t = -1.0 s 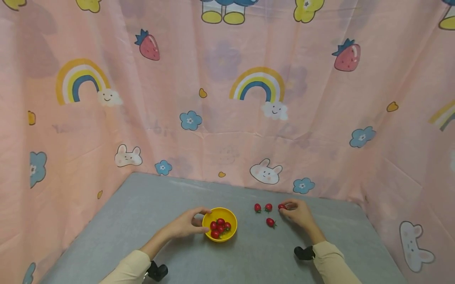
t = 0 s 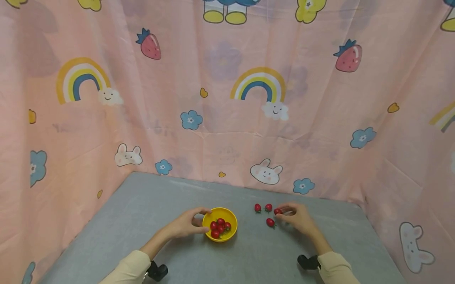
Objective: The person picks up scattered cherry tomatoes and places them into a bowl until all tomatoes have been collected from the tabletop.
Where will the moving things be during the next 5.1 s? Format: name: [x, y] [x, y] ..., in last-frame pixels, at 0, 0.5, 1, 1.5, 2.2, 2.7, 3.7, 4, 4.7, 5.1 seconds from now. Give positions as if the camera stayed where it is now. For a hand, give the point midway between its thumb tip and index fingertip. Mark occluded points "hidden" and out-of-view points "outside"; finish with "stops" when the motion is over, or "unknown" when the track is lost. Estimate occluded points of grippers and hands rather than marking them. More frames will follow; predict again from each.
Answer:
red cherry tomato: [278, 211] [269, 211] [258, 212] [244, 213] [232, 213] [226, 218] stops
right hand: [282, 211] [274, 212] [262, 212] [249, 213] [237, 213] [243, 212] [276, 215] [276, 218] stops

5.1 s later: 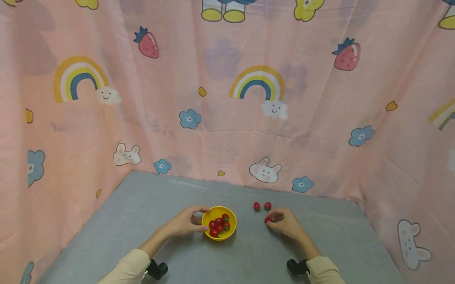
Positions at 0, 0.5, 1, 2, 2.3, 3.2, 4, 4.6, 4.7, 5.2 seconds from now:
red cherry tomato: [268, 221] [269, 213] [259, 208] [236, 208] [233, 213] [230, 223] stops
right hand: [273, 219] [273, 213] [265, 208] [242, 208] [238, 213] [253, 215] [279, 209] [275, 207] stops

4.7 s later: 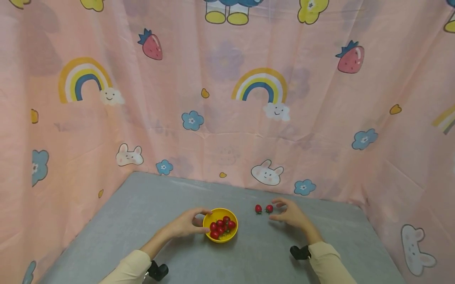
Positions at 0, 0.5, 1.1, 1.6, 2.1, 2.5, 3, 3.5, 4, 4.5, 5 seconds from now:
red cherry tomato: [269, 208] [269, 209] [269, 209] [271, 209] [269, 211] [263, 212] [251, 214] [238, 211] [229, 209] [216, 216] [216, 216]
right hand: [276, 208] [274, 209] [274, 211] [276, 210] [273, 211] [267, 213] [256, 215] [242, 212] [233, 210] [241, 208] [266, 209]

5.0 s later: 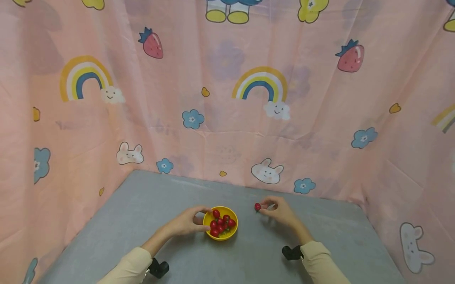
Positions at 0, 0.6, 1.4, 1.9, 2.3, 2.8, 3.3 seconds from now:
red cherry tomato: [257, 207] [257, 207] [261, 207] [263, 211] [255, 213] [242, 209] [234, 217]
right hand: [266, 207] [263, 207] [265, 207] [267, 211] [260, 213] [247, 210] [238, 217]

